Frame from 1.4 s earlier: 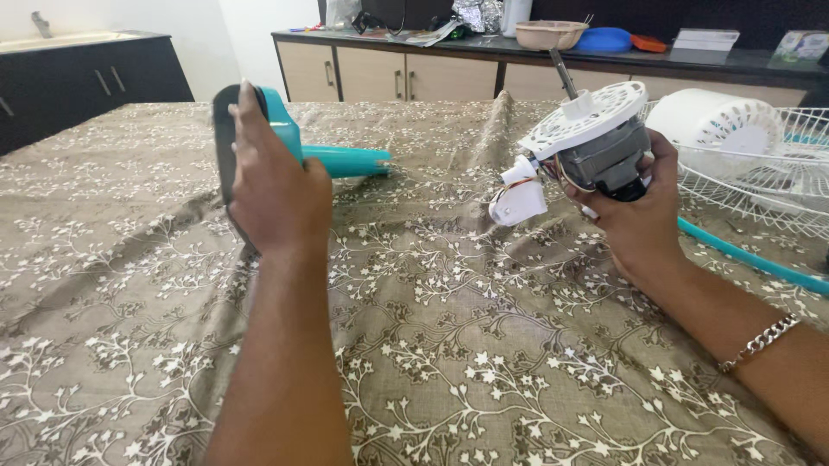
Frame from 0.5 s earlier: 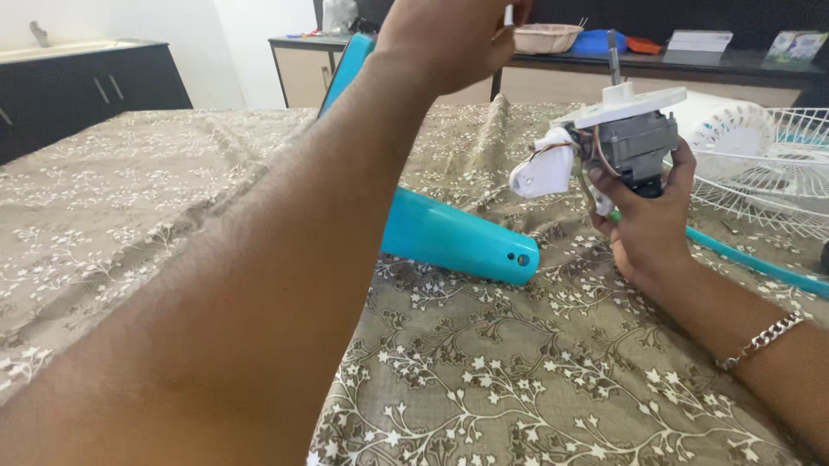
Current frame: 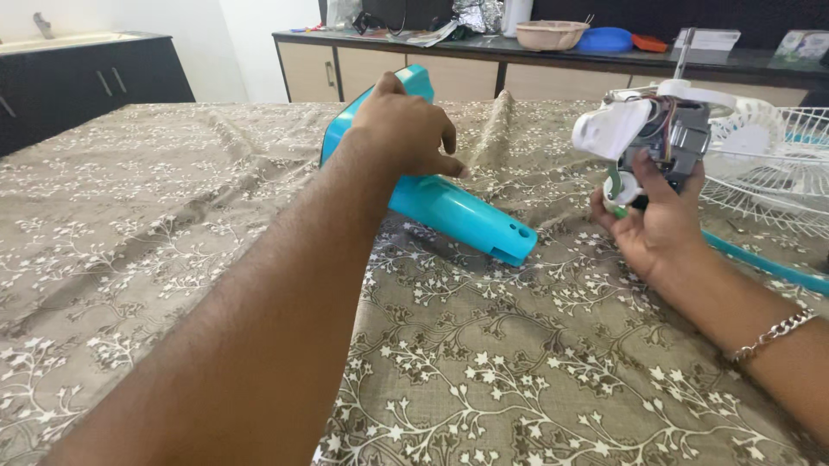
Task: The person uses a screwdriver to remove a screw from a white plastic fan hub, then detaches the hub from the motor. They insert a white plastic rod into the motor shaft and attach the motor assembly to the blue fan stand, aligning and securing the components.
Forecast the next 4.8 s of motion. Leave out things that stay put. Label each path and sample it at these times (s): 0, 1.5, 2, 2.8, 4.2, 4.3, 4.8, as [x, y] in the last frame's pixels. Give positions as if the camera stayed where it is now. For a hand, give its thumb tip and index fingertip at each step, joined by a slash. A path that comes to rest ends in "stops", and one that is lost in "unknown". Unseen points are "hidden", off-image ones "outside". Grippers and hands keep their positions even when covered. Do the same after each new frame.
blue fan stand: [404, 192] [386, 163] [376, 171] [375, 172] [386, 164] [384, 163] [391, 175]
fan motor assembly with white bracket: [663, 140] [610, 159] [605, 155] [623, 152] [627, 143] [624, 140] [612, 155]
left hand: [449, 177]/[439, 151] [472, 155]/[472, 153] [469, 169]/[472, 160] [473, 164]/[474, 162] [494, 152]/[469, 154] [493, 151]/[464, 156] [513, 164]/[496, 160]
right hand: [643, 158]/[680, 148] [597, 185]/[643, 151] [594, 182]/[644, 148] [608, 172]/[661, 156] [604, 168]/[669, 137] [600, 169]/[668, 133] [593, 176]/[651, 149]

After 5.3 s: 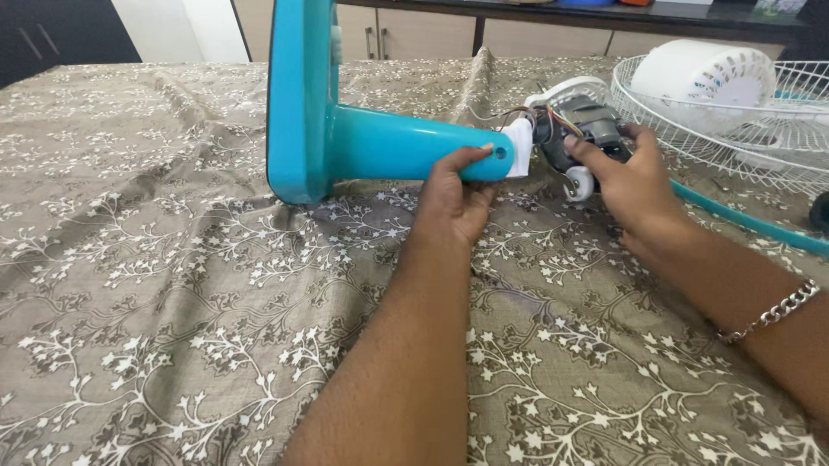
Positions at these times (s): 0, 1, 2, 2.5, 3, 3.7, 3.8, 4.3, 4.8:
fan motor assembly with white bracket: [579, 133] [557, 126] stops
small metal screw: hidden hidden hidden hidden [525, 151] [532, 163] [539, 164] [534, 144] [545, 144]
left hand: [482, 147]/[476, 141] [474, 139]/[471, 144] [505, 175]/[475, 212] [540, 138]/[532, 137] [521, 160]/[518, 155] [529, 171]/[527, 158] [535, 179]/[529, 166] [530, 154]/[530, 148] [537, 153]/[536, 140]
right hand: [573, 143]/[617, 129] [664, 160]/[666, 155] [649, 185]/[653, 186] [619, 105]/[615, 108] [543, 161]/[534, 157] [547, 171]/[545, 170] [551, 165]/[547, 171] [545, 171]/[545, 157] [549, 155]/[562, 152]

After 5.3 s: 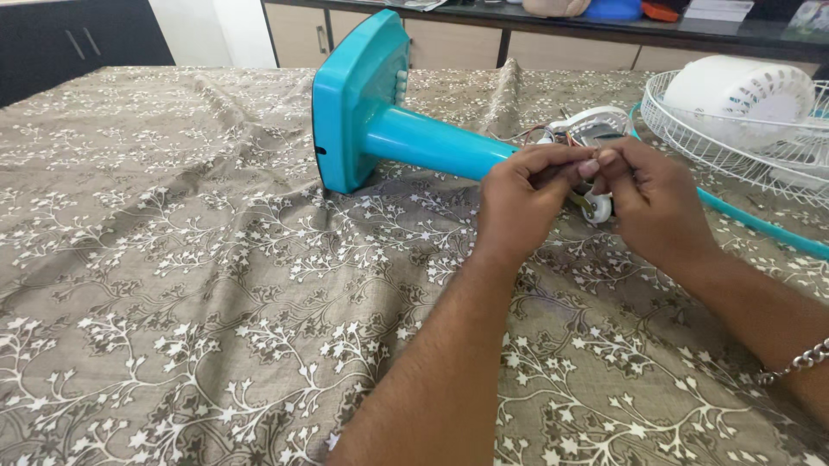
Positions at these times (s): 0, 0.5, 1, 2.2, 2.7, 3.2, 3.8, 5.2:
left hand: [584, 172]/[585, 154] [582, 160]/[571, 126] [586, 154]/[563, 126] [581, 149]/[585, 148] [573, 156]/[576, 146] [573, 154]/[570, 145] [572, 159]/[566, 154] [566, 159]/[563, 157]
right hand: [607, 159]/[591, 166] [600, 153]/[585, 177] [611, 144]/[592, 174] [611, 150]/[600, 184] [587, 168]/[592, 161] [584, 164]/[592, 147] [588, 166]/[588, 154] [600, 162]/[601, 150]

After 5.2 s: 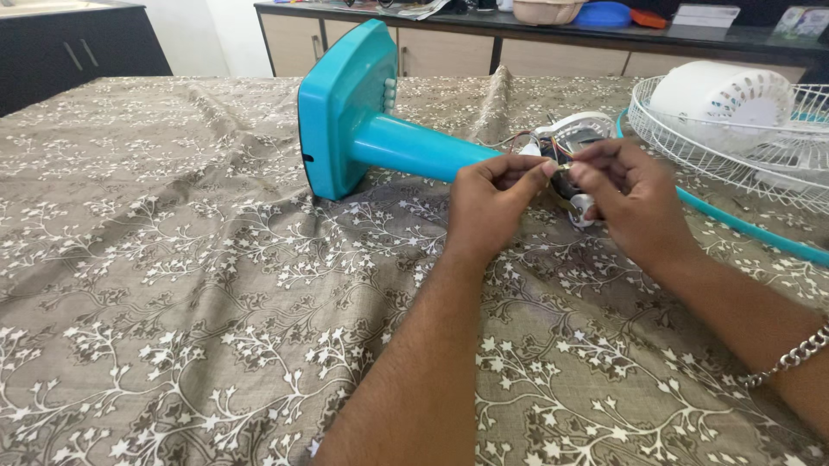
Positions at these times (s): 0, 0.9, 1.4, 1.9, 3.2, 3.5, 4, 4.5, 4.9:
small metal screw: [562, 167] [557, 174] [557, 187] [560, 178] [565, 178] [558, 180] [548, 187] [556, 181] [566, 179]
left hand: [548, 169]/[546, 167] [552, 168]/[548, 164] [549, 163]/[538, 183] [556, 170]/[548, 172] [562, 171]/[541, 186] [554, 162]/[539, 208] [543, 161]/[535, 197] [546, 166]/[538, 184] [553, 173]/[537, 179]
right hand: [581, 171]/[582, 160] [570, 186]/[561, 173] [562, 203]/[566, 186] [572, 190]/[569, 177] [575, 189]/[570, 179] [571, 192]/[570, 179] [562, 200]/[560, 189] [567, 193]/[568, 182] [571, 194]/[573, 186]

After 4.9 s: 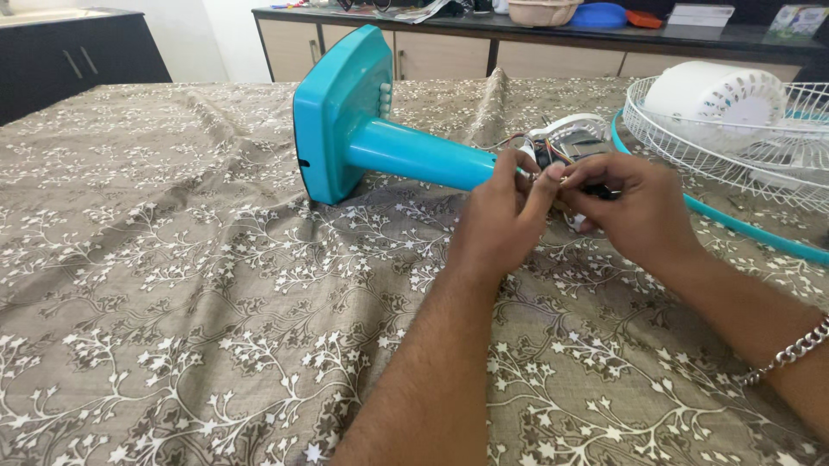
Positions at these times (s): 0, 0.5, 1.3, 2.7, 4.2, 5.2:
white plastic knob bolt: hidden hidden [637, 179] [637, 179] [642, 181] [585, 103]
left hand: [549, 173]/[533, 179] [532, 165]/[519, 183] [559, 190]/[561, 172] [477, 148]/[471, 161] [484, 155]/[485, 171] [484, 154]/[488, 169]
right hand: [567, 193]/[569, 185] [569, 186]/[567, 163] [582, 163]/[576, 198] [666, 149]/[675, 169] [647, 191]/[647, 175] [600, 113]/[608, 119]

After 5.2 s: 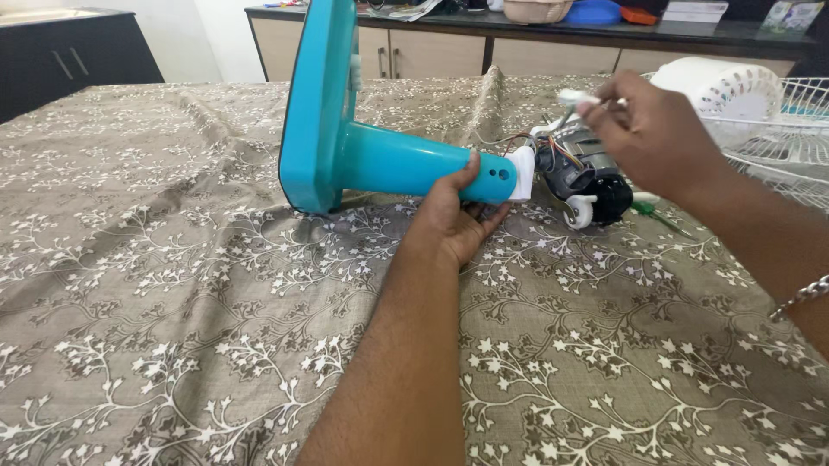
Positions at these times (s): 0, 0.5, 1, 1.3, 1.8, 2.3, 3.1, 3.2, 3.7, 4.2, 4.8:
white plastic knob bolt: [574, 101] [504, 157] [503, 165] [501, 167] [504, 164] [495, 162] [501, 165] [501, 166] [498, 163] [498, 163] [501, 150]
left hand: [475, 154]/[479, 168] [473, 154]/[481, 167] [475, 154]/[483, 167] [472, 155]/[480, 166] [474, 154]/[484, 166] [481, 163]/[488, 158] [476, 155]/[486, 167] [477, 155]/[487, 165] [474, 154]/[492, 168] [476, 164]/[490, 171] [476, 140]/[487, 150]
right hand: [588, 111]/[597, 117] [514, 174]/[520, 167] [507, 180]/[518, 169] [505, 189]/[517, 176] [503, 181]/[542, 168] [490, 177]/[525, 146] [498, 190]/[533, 183] [499, 184]/[532, 180] [524, 216]/[509, 143] [519, 210]/[535, 136] [519, 205]/[531, 145]

